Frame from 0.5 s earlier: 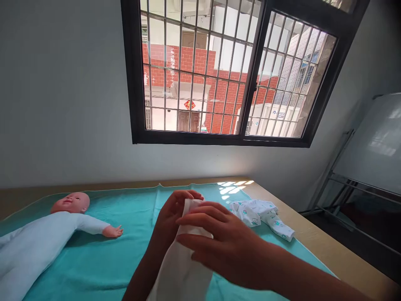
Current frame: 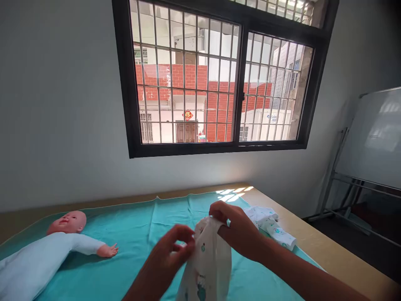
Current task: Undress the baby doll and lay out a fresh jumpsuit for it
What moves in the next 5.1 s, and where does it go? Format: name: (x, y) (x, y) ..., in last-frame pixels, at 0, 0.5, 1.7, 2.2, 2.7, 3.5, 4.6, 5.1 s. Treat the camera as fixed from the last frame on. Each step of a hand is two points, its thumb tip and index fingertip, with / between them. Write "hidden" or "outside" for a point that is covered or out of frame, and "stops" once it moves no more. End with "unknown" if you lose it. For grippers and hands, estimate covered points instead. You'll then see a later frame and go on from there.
white printed baby top: (207, 263) (224, 260) outside (186, 294) (189, 284) (179, 253) (177, 258) (175, 261)
left hand: (194, 243)/(195, 237) (196, 239)/(190, 262) unknown
right hand: (214, 222)/(211, 220) (238, 220)/(239, 231) (213, 265)/(209, 270) (228, 236)/(231, 246) (241, 218)/(243, 227) (204, 224)/(203, 225) (207, 219)/(209, 225) (211, 220)/(216, 223)

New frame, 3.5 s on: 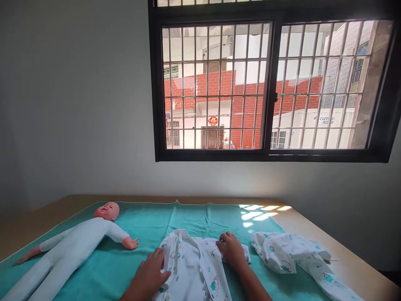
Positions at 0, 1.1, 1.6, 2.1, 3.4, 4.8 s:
white printed baby top: (191, 268) (187, 273) (186, 275) (194, 278) (200, 254) (194, 268)
right hand: (221, 242)/(219, 242) (225, 237)/(227, 245) (230, 239)/(235, 244) (231, 234)/(231, 237) (251, 228)/(251, 227) (235, 269)/(232, 270)

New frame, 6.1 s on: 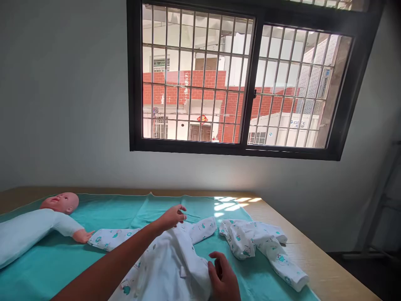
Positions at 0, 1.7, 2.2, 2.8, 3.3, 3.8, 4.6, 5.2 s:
white printed baby top: (169, 266) (153, 245) (155, 252) (151, 257) (152, 254) (154, 257) (159, 245) (159, 248)
left hand: (184, 217)/(185, 214) (128, 228)/(129, 224) (121, 260)/(136, 232) (123, 227)/(127, 223) (137, 235)/(146, 230) (144, 248)/(148, 231) (156, 236)/(159, 225) (161, 236)/(169, 226)
right hand: (207, 260)/(207, 260) (109, 250)/(107, 271) unknown

